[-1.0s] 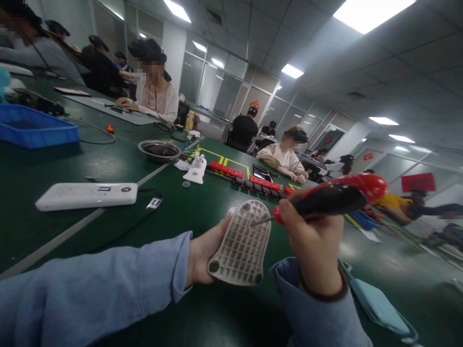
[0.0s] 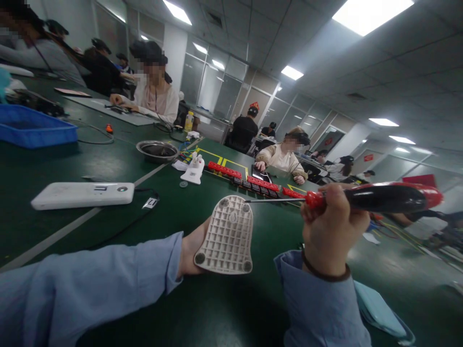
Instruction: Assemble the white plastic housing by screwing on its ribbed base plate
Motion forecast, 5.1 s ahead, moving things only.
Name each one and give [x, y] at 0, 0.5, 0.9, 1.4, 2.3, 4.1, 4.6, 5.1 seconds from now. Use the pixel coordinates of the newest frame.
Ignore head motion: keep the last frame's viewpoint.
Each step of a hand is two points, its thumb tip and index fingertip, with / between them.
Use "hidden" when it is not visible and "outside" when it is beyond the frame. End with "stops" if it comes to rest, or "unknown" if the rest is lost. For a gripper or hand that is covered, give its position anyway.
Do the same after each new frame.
white plastic clamp housing with ribbed base: [227, 237] [217, 257] [210, 268] [208, 269] [212, 251] [202, 274] [196, 281] [196, 291]
red and black screwdriver: [354, 199] [232, 225] [232, 232] stops
white forked hinge piece: hidden [221, 219] [219, 238] [238, 222] hidden [256, 238] [246, 231] [221, 240]
left hand: [225, 211]/[245, 232] [216, 253]/[227, 234] [201, 266]/[223, 241] [201, 266]/[224, 237] [208, 246]/[219, 196] [182, 203]/[182, 208] [188, 288]/[202, 237] [196, 272]/[206, 249]
right hand: [326, 183]/[323, 190] [232, 220]/[227, 211] [236, 212]/[230, 203] [245, 192]/[239, 213] unknown

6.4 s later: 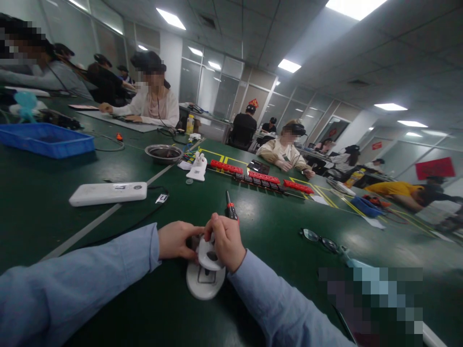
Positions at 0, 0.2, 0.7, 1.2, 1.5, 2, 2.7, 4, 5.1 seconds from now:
white plastic clamp housing with ribbed base: [206, 269] [206, 269] [209, 298] [210, 267] [224, 232] [220, 222] [223, 222] [227, 253] [227, 253]
red and black screwdriver: [231, 209] [231, 209] [231, 209] [231, 209] [231, 209] hidden hidden [240, 202] hidden
white forked hinge piece: [213, 236] [212, 236] [215, 237] [217, 238] [226, 201] [224, 195] [227, 196] hidden hidden
round metal washer: hidden hidden [192, 249] [255, 211] [245, 213] [222, 213] [224, 211] hidden hidden
left hand: [198, 257]/[203, 244] [201, 250]/[205, 232] [199, 201]/[234, 223] [202, 268]/[208, 236] [223, 219]/[211, 226] [216, 217]/[210, 222] [219, 215]/[211, 221] [205, 206]/[207, 200] [235, 218]/[235, 211]
right hand: [213, 214]/[205, 240] [214, 214]/[205, 238] [195, 262]/[195, 240] [253, 218]/[253, 216] [247, 215]/[245, 218] [225, 218]/[225, 219] [229, 218]/[229, 204] [238, 208]/[234, 200] unknown

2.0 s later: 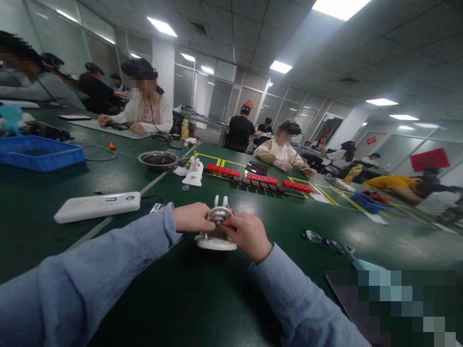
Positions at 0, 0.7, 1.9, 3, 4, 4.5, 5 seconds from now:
white plastic clamp housing with ribbed base: [217, 232] [220, 233] [224, 273] [224, 273] [224, 273] [221, 258] [215, 249]
red and black screwdriver: hidden hidden [239, 207] hidden [412, 233] [400, 221] [374, 305]
small dark screw: hidden hidden hidden [234, 231] [226, 208] [235, 196] [225, 230]
left hand: [213, 226]/[207, 231] [216, 224]/[209, 230] [202, 213]/[204, 207] [230, 233]/[230, 224] [197, 166]/[214, 181] [223, 245]/[227, 255] [211, 229]/[231, 244]
right hand: [223, 227]/[223, 227] [228, 226]/[227, 211] [236, 214]/[233, 206] unknown

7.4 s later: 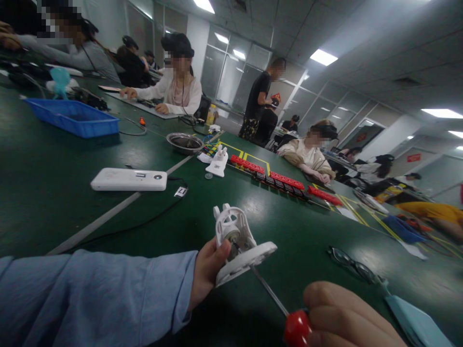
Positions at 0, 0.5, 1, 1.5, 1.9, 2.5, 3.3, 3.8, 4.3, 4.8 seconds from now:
white plastic clamp housing with ribbed base: [241, 248] [239, 248] [239, 255] [239, 262] [240, 263] [238, 259] [237, 258] [246, 293] [237, 293] [236, 289]
red and black screwdriver: hidden [290, 324] [330, 335] [356, 340] [344, 311] [368, 295] [379, 261] [276, 225] [254, 230] [271, 245]
white forked hinge piece: [221, 212] [221, 213] hidden hidden hidden hidden hidden [249, 234] [248, 257] [266, 266]
round metal washer: [232, 240] [231, 238] hidden hidden hidden hidden hidden [246, 268] hidden hidden

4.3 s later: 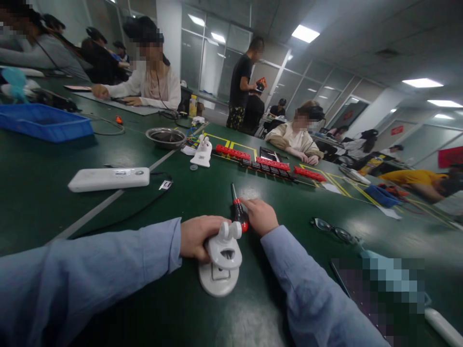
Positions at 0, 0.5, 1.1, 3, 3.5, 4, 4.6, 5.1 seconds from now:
white plastic clamp housing with ribbed base: [221, 264] [222, 262] [216, 254] [242, 203] [212, 268] stops
white forked hinge piece: [229, 232] [232, 231] hidden hidden [264, 214] [246, 196] [227, 224] [222, 239]
left hand: [219, 257]/[236, 234] [213, 259]/[236, 236] [210, 250]/[218, 202] unknown
right hand: [246, 206]/[239, 198] [247, 189]/[246, 224] [253, 193]/[252, 194] [265, 174]/[261, 172] [257, 194]/[256, 187] [247, 191]/[242, 190] [218, 224]/[222, 212] [212, 241]/[214, 231]

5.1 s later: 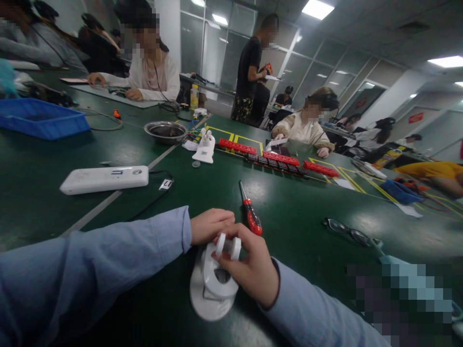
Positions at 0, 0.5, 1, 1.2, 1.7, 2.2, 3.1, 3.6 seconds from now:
white plastic clamp housing with ribbed base: [215, 285] [215, 285] [215, 285] [215, 285] [215, 285] [218, 285] [230, 219] [227, 246]
white forked hinge piece: [227, 249] [222, 250] [228, 248] [228, 248] [228, 248] [227, 246] [238, 187] hidden
round metal washer: hidden hidden hidden [220, 202] [278, 261] [313, 236] [232, 207] hidden
left hand: [236, 219]/[224, 230] [236, 224]/[224, 230] [221, 174]/[219, 191] [222, 153]/[236, 182] [208, 187]/[210, 188] [218, 263]/[220, 237] [228, 212]/[217, 221] unknown
right hand: [216, 254]/[218, 242] [224, 225]/[215, 257] [253, 214]/[234, 219] [262, 218]/[254, 196] [261, 276]/[269, 266] [306, 249]/[300, 240] [241, 211]/[244, 202] [231, 228]/[231, 208]

